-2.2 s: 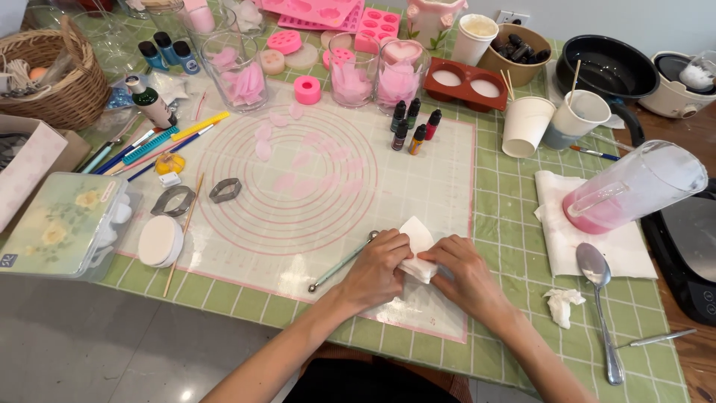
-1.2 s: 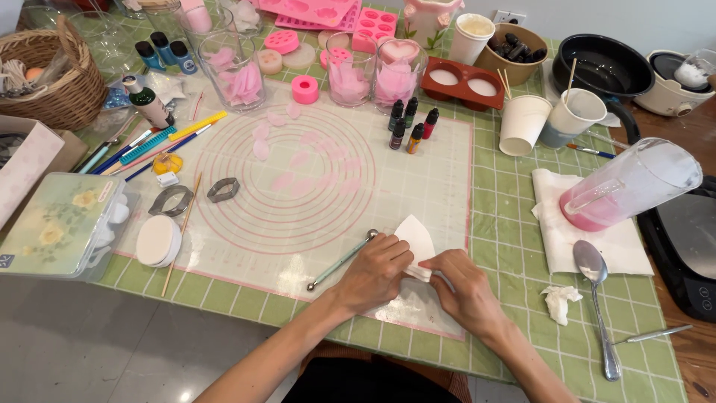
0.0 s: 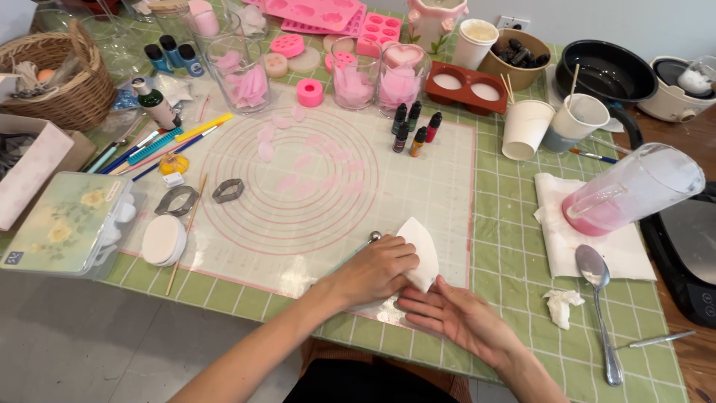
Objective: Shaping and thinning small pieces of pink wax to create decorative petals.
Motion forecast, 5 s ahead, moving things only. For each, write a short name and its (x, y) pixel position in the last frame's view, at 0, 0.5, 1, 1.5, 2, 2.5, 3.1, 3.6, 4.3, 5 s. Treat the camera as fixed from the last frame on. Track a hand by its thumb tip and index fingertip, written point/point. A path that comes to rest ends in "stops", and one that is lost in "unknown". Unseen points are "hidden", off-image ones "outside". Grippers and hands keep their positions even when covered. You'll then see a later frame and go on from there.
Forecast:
white leaf-shaped veiner mold half: (420, 253) (424, 249) (423, 251) (419, 259) (442, 196) (446, 207) stops
metal ball tool with teal handle: (370, 241) (370, 241) (370, 241) (370, 241) (370, 241) (370, 241) (370, 241) (370, 241) (403, 278) (419, 270)
thin pink wax petal: hidden (418, 282) (418, 282) (418, 282) (418, 282) (421, 281) (405, 251) (455, 273) (444, 279) (450, 274)
left hand: (405, 278)/(403, 274) (407, 259)/(408, 258) (412, 276)/(416, 271) (414, 305)/(421, 298) (436, 181)/(436, 178) (431, 278)/(426, 266) (395, 245)/(397, 246) (450, 294)/(452, 279) (397, 282)/(385, 278) (410, 270)/(401, 284)
right hand: (445, 277)/(416, 287) (435, 295)/(415, 291) (425, 308)/(408, 288) (427, 321)/(410, 291) (422, 312)/(407, 293) (423, 311)/(411, 294) (436, 313)/(428, 324) (487, 240)/(428, 216) (472, 232)/(412, 229) (491, 236)/(430, 231)

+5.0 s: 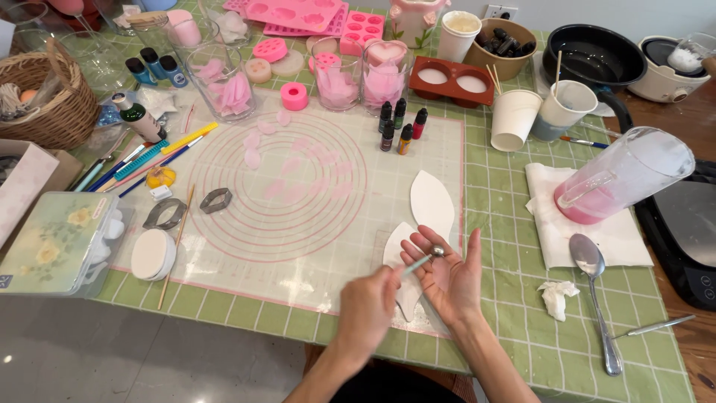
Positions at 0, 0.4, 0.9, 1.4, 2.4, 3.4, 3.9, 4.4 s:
metal ball tool with teal handle: (405, 271) (403, 285) (405, 276) (414, 308) (424, 303) (357, 268) (368, 255) (368, 255)
thin pink wax petal: (442, 272) (442, 273) (444, 276) (446, 280) (451, 276) (438, 260) (396, 255) (400, 261)
left hand: (401, 271)/(393, 285) (410, 291)/(393, 292) (403, 277)/(397, 289) (407, 321)/(409, 313) (425, 308)/(418, 308) (368, 267)/(360, 258) (396, 240)/(388, 244) (393, 255)/(396, 251)
right hand: (479, 231)/(420, 229) (478, 231)/(426, 225) (472, 231)/(426, 227) (476, 229)/(426, 223) (491, 232)/(429, 221) (438, 276)/(423, 204) (406, 253)/(388, 242) (408, 259)/(393, 261)

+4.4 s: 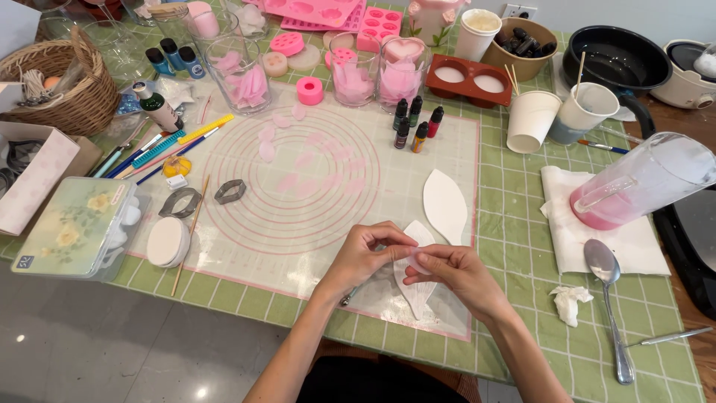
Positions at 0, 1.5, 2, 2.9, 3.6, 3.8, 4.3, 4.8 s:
thin pink wax petal: (415, 259) (418, 259) (418, 258) (415, 257) (413, 239) (408, 234) (276, 140) (274, 140)
left hand: (409, 252)/(413, 248) (413, 255)/(421, 249) (407, 246)/(413, 245) (408, 247)/(410, 245) (408, 241)/(405, 241) (401, 240)/(398, 240) (281, 140)/(277, 144) (280, 141)/(274, 142)
right hand: (423, 257)/(408, 259) (424, 262)/(425, 239) (434, 261)/(419, 245) (428, 262)/(420, 255) (424, 245)/(418, 238) (420, 241)/(413, 234) (451, 228)/(443, 220) (445, 233)/(437, 225)

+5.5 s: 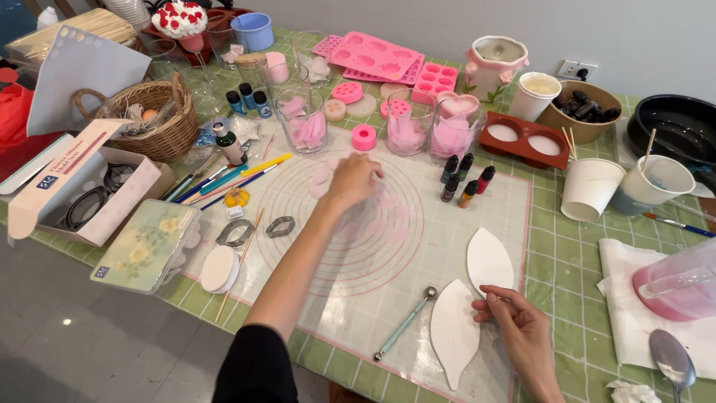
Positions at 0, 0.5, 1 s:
left hand: (374, 186)/(378, 180) (405, 231)/(409, 229) (401, 228)/(407, 228)

